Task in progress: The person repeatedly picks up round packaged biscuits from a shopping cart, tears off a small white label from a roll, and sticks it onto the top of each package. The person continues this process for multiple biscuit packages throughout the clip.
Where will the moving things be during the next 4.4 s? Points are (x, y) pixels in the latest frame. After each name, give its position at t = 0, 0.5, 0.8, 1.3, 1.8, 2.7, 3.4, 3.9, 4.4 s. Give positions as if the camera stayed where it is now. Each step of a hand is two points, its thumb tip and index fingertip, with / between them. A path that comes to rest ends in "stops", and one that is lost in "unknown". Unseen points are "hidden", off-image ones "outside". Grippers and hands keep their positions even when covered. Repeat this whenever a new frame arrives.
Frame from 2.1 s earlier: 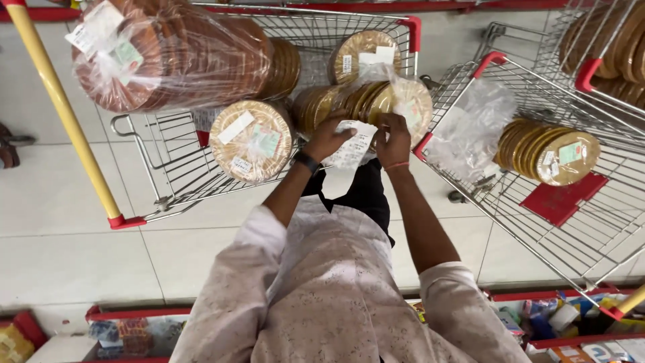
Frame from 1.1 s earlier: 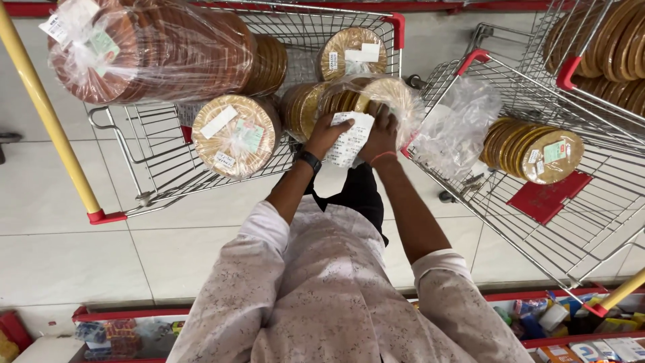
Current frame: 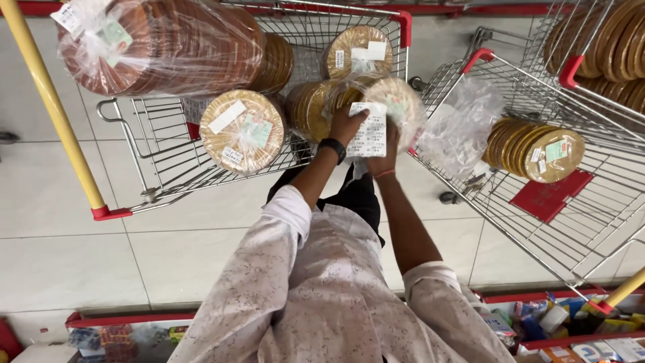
white label sheet: (367, 129) (367, 132) (367, 134) (365, 136) (359, 136) (308, 190) (213, 180) (188, 181) (160, 197)
round yellow biscuit pack with green label: (393, 107) (397, 107) (396, 111) (388, 107) (373, 109) (310, 193) (134, 195) (80, 204) (7, 242)
clear plastic bag of yellow biscuit packs: (379, 106) (382, 110) (383, 112) (382, 108) (376, 105) (350, 129) stops
left hand: (368, 111)/(366, 109) (365, 114)/(352, 105) (366, 116)/(358, 110) (365, 116)/(360, 111) (359, 119)/(351, 109) (298, 179)/(294, 171) (194, 164)/(182, 157) (172, 168)/(170, 159) (142, 186)/(144, 177)
right hand: (361, 136)/(370, 118) (373, 118)/(392, 106) (385, 104)/(400, 105) (380, 103)/(403, 104) (382, 111)/(399, 121) (337, 161)/(345, 144) (216, 151)/(227, 135) (201, 154)/(213, 137) (194, 160)/(201, 149)

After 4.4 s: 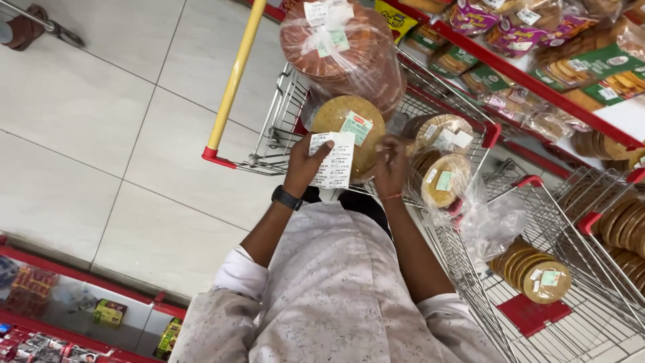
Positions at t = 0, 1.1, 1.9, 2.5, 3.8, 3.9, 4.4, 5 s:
white label sheet: (332, 159) (344, 186) (335, 207) hidden (320, 168) (319, 168) (401, 170) (546, 248)
round yellow biscuit pack with green label: (348, 133) (348, 133) (348, 133) (348, 133) (374, 134) (379, 134) (485, 157) (592, 271)
small white sticker: hidden (344, 163) (352, 163) (353, 143) (347, 143) (346, 144) (426, 156) (554, 255)
left hand: (329, 143)/(326, 136) (346, 172)/(339, 139) (338, 188)/(354, 172) (337, 143)/(321, 139) (343, 137)/(321, 135) (341, 139)/(320, 138) (427, 146)/(408, 144) (574, 245)/(559, 238)
right hand: (378, 146)/(385, 141) (355, 176)/(355, 167) (360, 165)/(365, 156) (355, 142)/(362, 135) (373, 147)/(398, 136) (379, 150)/(402, 140) (457, 178)/(475, 171) (563, 286)/(567, 285)

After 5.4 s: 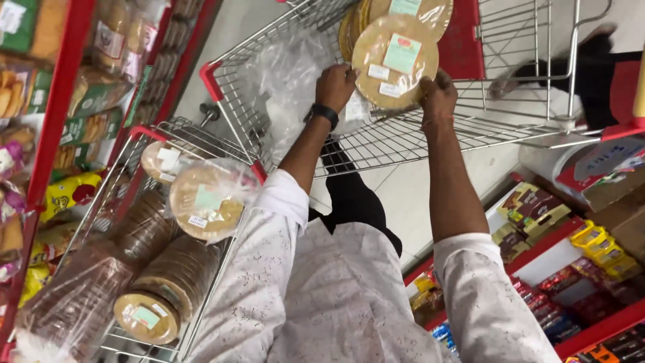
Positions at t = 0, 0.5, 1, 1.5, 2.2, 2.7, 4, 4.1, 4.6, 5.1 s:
white label sheet: (354, 109) (362, 80) (349, 110) (238, 321) outside outside outside outside hidden hidden
round yellow biscuit pack with green label: (395, 61) (399, 34) outside stops
small white sticker: (378, 72) (383, 42) (421, 51) stops
left hand: (358, 70)/(350, 76) (362, 54)/(358, 54) (347, 108)/(344, 92) (249, 325)/(231, 308) outside outside outside outside outside outside
right hand: (425, 80)/(430, 67) (414, 66)/(421, 52) (387, 94)/(386, 91) (248, 306)/(255, 305) outside outside outside outside outside outside

